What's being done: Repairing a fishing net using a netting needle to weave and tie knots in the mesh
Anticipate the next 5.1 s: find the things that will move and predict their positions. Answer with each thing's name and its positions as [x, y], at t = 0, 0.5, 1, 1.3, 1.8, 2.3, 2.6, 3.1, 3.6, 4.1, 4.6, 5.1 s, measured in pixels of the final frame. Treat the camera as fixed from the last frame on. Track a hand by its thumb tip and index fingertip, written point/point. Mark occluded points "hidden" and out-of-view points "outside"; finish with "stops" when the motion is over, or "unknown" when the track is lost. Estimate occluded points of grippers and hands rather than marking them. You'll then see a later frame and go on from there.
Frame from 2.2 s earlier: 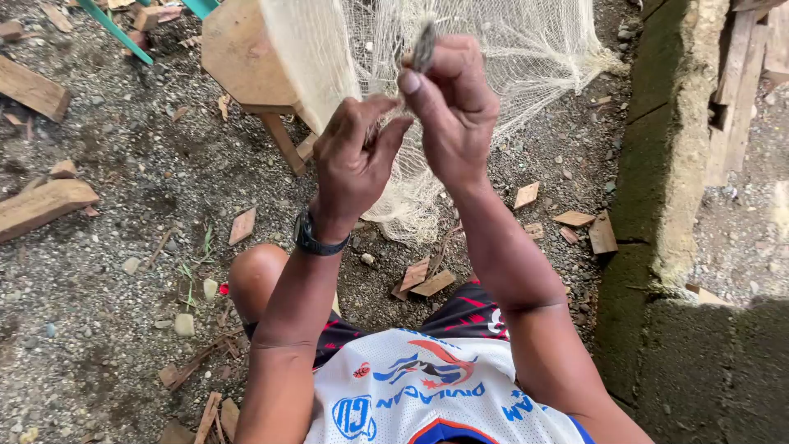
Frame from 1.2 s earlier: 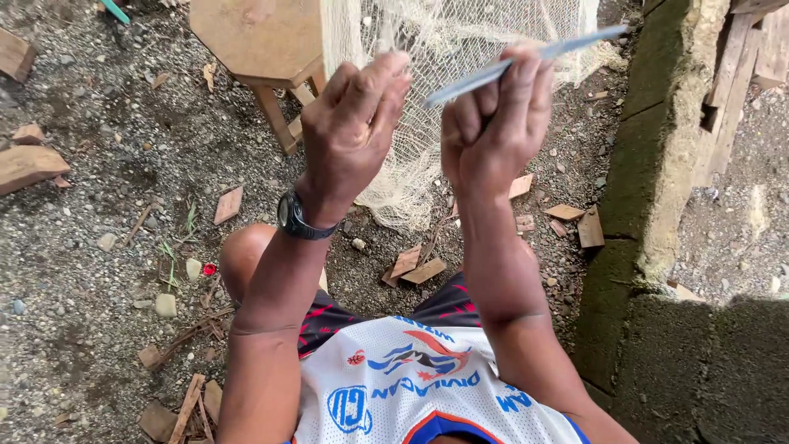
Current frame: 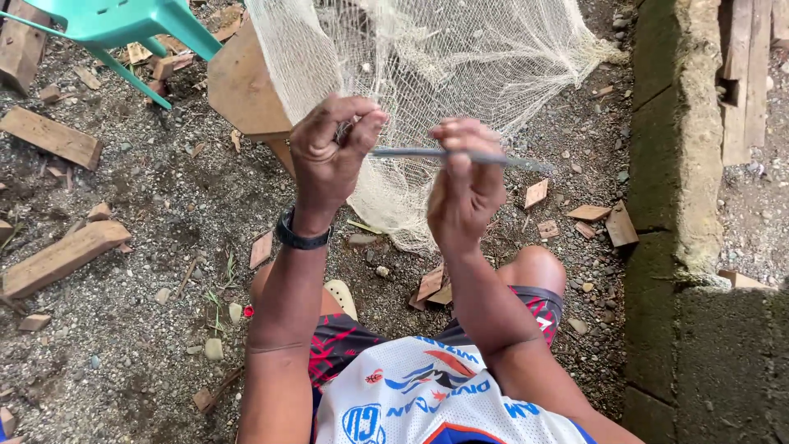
gray netting needle: [459, 155] [196, 344] [154, 394] [139, 438] [272, 388] [355, 356] [392, 342] [427, 315] [425, 360] [462, 192] [336, 115] [307, 99]
white fishing net: [425, 86] [424, 100] [428, 103] [428, 103] [423, 112] [419, 119] [410, 112] [415, 101] [412, 103] [414, 109] [416, 95] [432, 95]
left hand: [379, 116]/[377, 112] [302, 111]/[303, 110] [290, 113]/[287, 109] [293, 109]/[287, 106] [264, 81]/[260, 76] [216, 45]/[211, 27] [194, 34]/[193, 19] [241, 89]/[242, 83] [239, 98]/[240, 90] [291, 108]/[298, 112] [258, 111]/[263, 111] [280, 109]/[279, 112]
right hand: [462, 155]/[446, 145] [230, 319]/[206, 300] [178, 370]/[154, 361] [167, 408]/[137, 398] outside outside [394, 347]/[377, 335] [435, 326]/[425, 311] [436, 361]/[421, 348] [470, 195]/[463, 181] [355, 125]/[346, 106] [331, 112]/[322, 89]

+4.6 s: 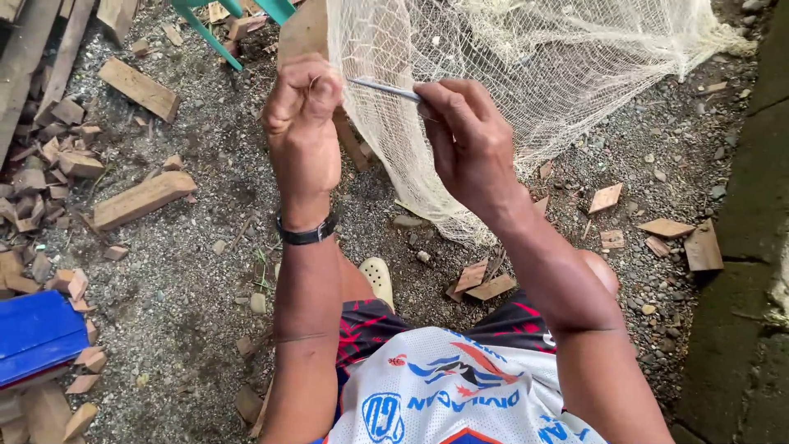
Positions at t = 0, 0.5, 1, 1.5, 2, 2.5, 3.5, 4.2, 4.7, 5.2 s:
gray netting needle: [407, 95] [379, 76] [428, 51] [450, 86] [423, 305] [733, 238] hidden [415, 78] [426, 64] [456, 93]
white fishing net: [499, 80] [517, 82] [532, 79] [503, 97] [513, 91] [527, 102] [509, 106] [543, 101] [560, 107] [520, 119]
left hand: [329, 85]/[333, 86] [350, 84]/[349, 87] [391, 81]/[385, 75] [392, 83]/[386, 77] [372, 86]/[370, 84] [381, 92]/[380, 85] [368, 92]/[365, 85] [371, 82]/[372, 82] [399, 85]/[396, 79] [393, 83]/[395, 79]
right hand: [425, 107]/[419, 86] [402, 91]/[396, 65] [436, 54]/[418, 36] [480, 86]/[466, 71] [432, 299]/[401, 289] [725, 251]/[706, 253] [373, 363]/[362, 360] [427, 94]/[430, 65] [444, 51]/[431, 38] [481, 97]/[465, 78]

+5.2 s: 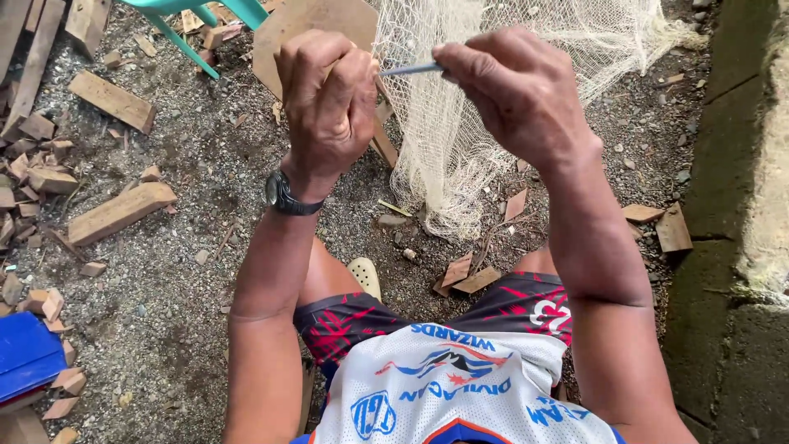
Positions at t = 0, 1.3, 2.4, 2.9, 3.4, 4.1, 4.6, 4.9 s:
gray netting needle: [425, 69] [388, 257] [405, 64] [365, 41] [462, 50] [616, 206] [393, 287] [378, 323]
white fishing net: [487, 92] [481, 90] [511, 66] [522, 74] [492, 89] [500, 83] [476, 88] [467, 86]
left hand: [365, 62]/[366, 58] [307, 37]/[319, 30] [351, 71]/[360, 72] [388, 82]/[391, 65] [384, 77]/[382, 77] [364, 62]/[366, 62] [314, 40]/[316, 39] [304, 63]/[311, 61]
right hand: [449, 73]/[433, 54] [405, 269]/[392, 255] [431, 74]/[423, 56] [377, 61]/[370, 22] [489, 51]/[477, 24] [608, 201]/[604, 197] [402, 284]/[402, 288] [393, 313]/[383, 308]

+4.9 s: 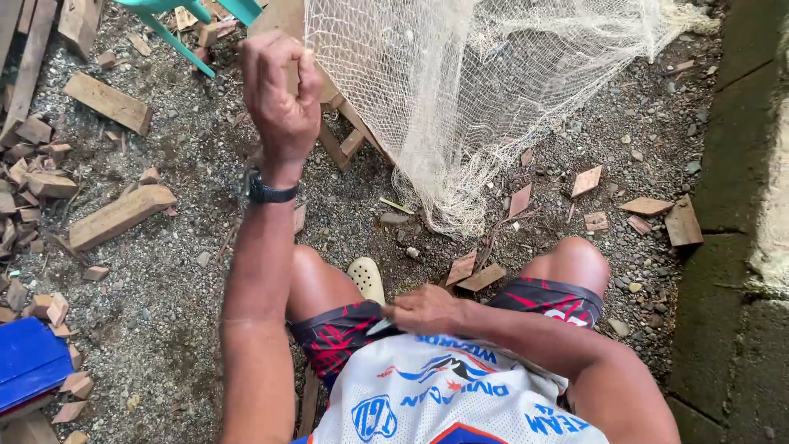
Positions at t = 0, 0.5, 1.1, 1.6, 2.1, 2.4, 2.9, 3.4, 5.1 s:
gray netting needle: [381, 326] [362, 338] [336, 353] [410, 284] [451, 70] [439, 70] [396, 117] [647, 160] [719, 265]
white fishing net: [469, 84] [521, 70] [534, 69] [510, 63] [488, 48] [483, 45] [492, 36] [506, 60] [452, 67]
left hand: [297, 63]/[304, 62] [410, 66]/[411, 61] [461, 128]/[461, 122] [379, 81]/[400, 82] [356, 59]/[378, 60] [366, 71]/[399, 67] [398, 101]/[429, 93] [404, 70]/[428, 56] [313, 79]/[312, 79]
right hand: [396, 315]/[386, 311] [369, 355]/[353, 340] [356, 350]/[342, 337] [435, 295]/[410, 271] [479, 78]/[476, 62] [467, 73]/[461, 56] [444, 103]/[428, 83] [606, 169]/[609, 153] [731, 266]/[772, 277]

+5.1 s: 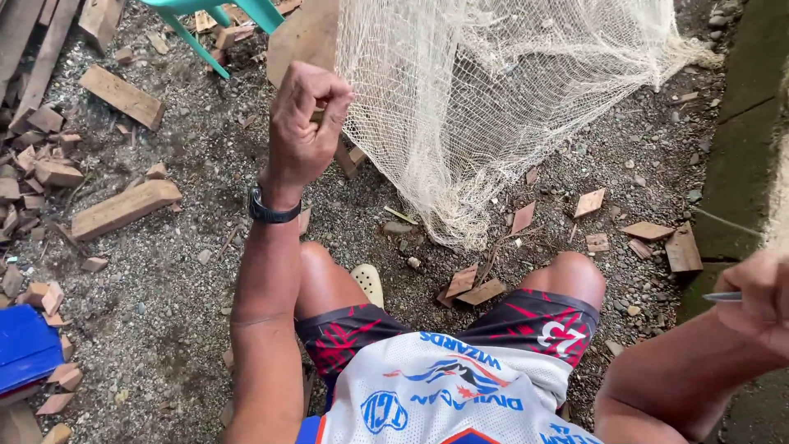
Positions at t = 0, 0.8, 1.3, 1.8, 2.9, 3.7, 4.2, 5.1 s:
gray netting needle: [730, 297] [723, 282] hidden hidden [423, 113] [427, 84] [507, 126] [543, 117]
white fishing net: [481, 89] [452, 95] [463, 94] [489, 96] [509, 91] [528, 96] [560, 97] [525, 93]
left hand: [344, 92]/[343, 92] [330, 112]/[333, 104] [326, 101]/[336, 89] [347, 74]/[329, 81] [333, 80]/[359, 83] [329, 87]/[355, 94] [403, 93]/[427, 106] [447, 97]/[424, 52]
right hand: [743, 299]/[783, 312] [752, 267]/[773, 293] unknown

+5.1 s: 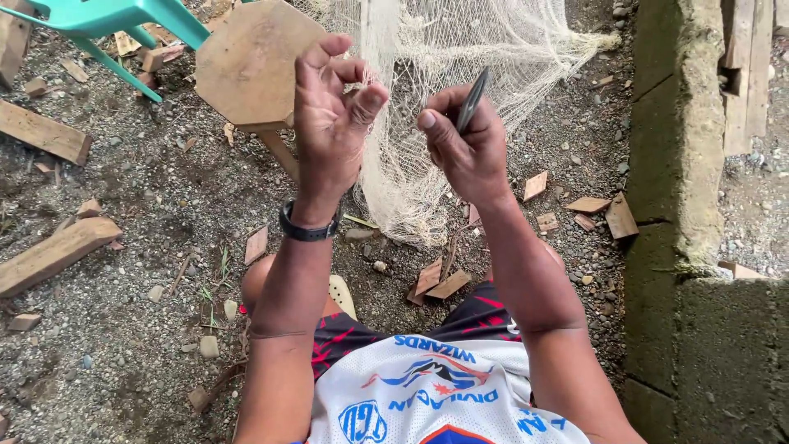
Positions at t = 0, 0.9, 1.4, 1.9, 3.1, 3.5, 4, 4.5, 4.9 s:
gray netting needle: [471, 102] [462, 90] [426, 95] [376, 121] [343, 88] [530, 181] [502, 321] [283, 438] [271, 398]
white fishing net: [450, 80] [445, 73] [432, 69] [423, 75] [408, 79] [396, 85] [409, 85] [424, 85] [429, 78]
left hand: [376, 91]/[348, 50] [357, 86]/[355, 78] [323, 91]/[329, 88] [304, 96]/[310, 95] [316, 101]/[308, 91] [257, 92]/[246, 77] [296, 75]/[283, 60] [297, 61]/[289, 48] [328, 71]/[322, 55]
right hand: [426, 117]/[429, 115] [415, 110]/[420, 103] [394, 108]/[399, 90] [380, 139]/[375, 114] [356, 98]/[356, 81] [520, 199]/[514, 201] [492, 331]/[476, 323] [316, 406]/[289, 398] [298, 402]/[291, 372]

